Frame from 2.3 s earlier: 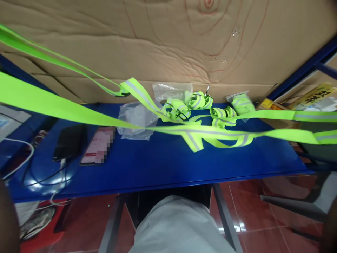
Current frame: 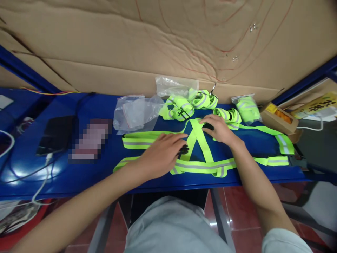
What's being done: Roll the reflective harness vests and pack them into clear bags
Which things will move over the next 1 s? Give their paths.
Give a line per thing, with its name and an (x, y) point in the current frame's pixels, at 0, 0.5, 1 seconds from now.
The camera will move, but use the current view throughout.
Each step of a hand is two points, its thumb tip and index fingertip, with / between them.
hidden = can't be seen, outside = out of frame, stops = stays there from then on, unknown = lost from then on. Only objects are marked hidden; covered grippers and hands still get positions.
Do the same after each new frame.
neon yellow reflective harness vest: (197, 144) (196, 145) (190, 145)
left hand: (175, 150)/(186, 147) (184, 149)/(182, 142) (164, 149)/(178, 144)

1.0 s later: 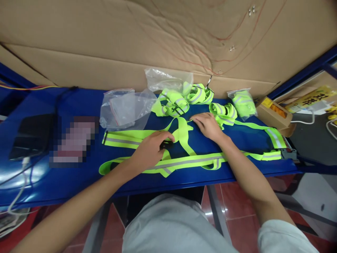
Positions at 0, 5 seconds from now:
left hand: (158, 148)/(172, 142) (176, 133)/(184, 129)
right hand: (195, 120)/(191, 120) (280, 134)/(280, 132)

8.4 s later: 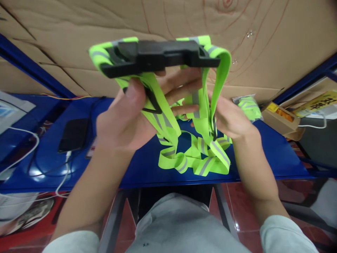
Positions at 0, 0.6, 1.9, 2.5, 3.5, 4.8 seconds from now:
neon yellow reflective harness vest: (176, 102) (178, 116) (186, 136) (181, 140) (193, 135) (182, 137)
right hand: (213, 94)/(187, 105) (197, 134)/(185, 120) (190, 116)/(191, 110) (185, 116)/(186, 113) (220, 98)/(217, 99) (186, 122)/(190, 114)

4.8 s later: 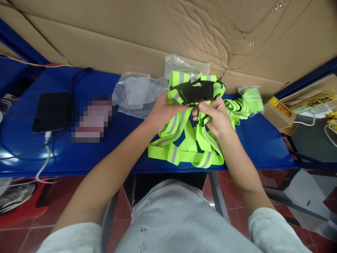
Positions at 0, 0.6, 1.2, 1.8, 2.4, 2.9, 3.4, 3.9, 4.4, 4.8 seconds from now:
right hand: (198, 106)/(200, 98) (200, 98)/(198, 108) (200, 95)/(199, 102) (197, 97)/(197, 95) (196, 98)/(194, 100) (191, 101)/(191, 98) (197, 114)/(190, 104) (212, 91)/(194, 99) (218, 90)/(195, 90) (203, 96)/(189, 96)

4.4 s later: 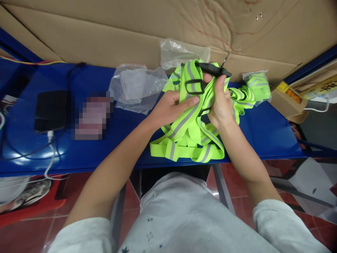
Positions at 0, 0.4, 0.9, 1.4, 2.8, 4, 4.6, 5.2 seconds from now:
neon yellow reflective harness vest: (190, 116) (188, 116) (187, 116) (184, 116) (182, 99) (174, 107) (181, 102) (177, 101)
left hand: (201, 97)/(193, 106) (200, 102)/(198, 91) (201, 107)/(200, 95) (197, 98)/(196, 93) (199, 102)/(203, 95) (163, 37)/(197, 96) (192, 90)/(197, 91) (183, 81)/(192, 85)
right hand: (221, 75)/(196, 78) (204, 84)/(189, 85) (197, 94)/(187, 84) (183, 95)/(187, 86) (176, 71)/(180, 73) (185, 81)/(162, 70) (180, 88)/(175, 69) (177, 80)/(168, 66)

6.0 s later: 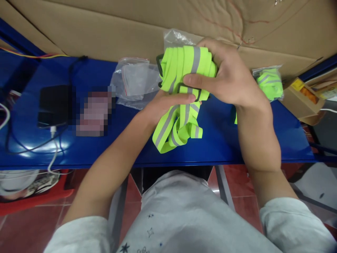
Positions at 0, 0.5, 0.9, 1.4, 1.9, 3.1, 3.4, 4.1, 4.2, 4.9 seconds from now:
neon yellow reflective harness vest: (185, 84) (196, 59) (180, 81) (183, 76) (193, 67) (177, 80) (174, 76) (207, 90) (217, 90) (219, 100)
clear plastic zip bag: (137, 82) (137, 82) (137, 82) (137, 82) (137, 82) (137, 82) (137, 82) (137, 82) (150, 82) (177, 90)
left hand: (198, 97)/(200, 85) (201, 108)/(205, 100) (179, 49)/(206, 81) (186, 85)/(191, 79) (201, 92)/(204, 89) (163, 44)/(187, 61) (174, 64)/(183, 63) (184, 87)/(176, 59) (146, 68)/(142, 68) (187, 110)/(182, 100)
right hand: (184, 73)/(190, 68) (197, 43)/(201, 30) (194, 70)/(171, 49) (189, 74)/(182, 32) (191, 58)/(191, 45) (177, 81)/(162, 68) (179, 86)/(165, 72) (204, 92)/(210, 70) (213, 92)/(219, 76) (224, 98)/(220, 83)

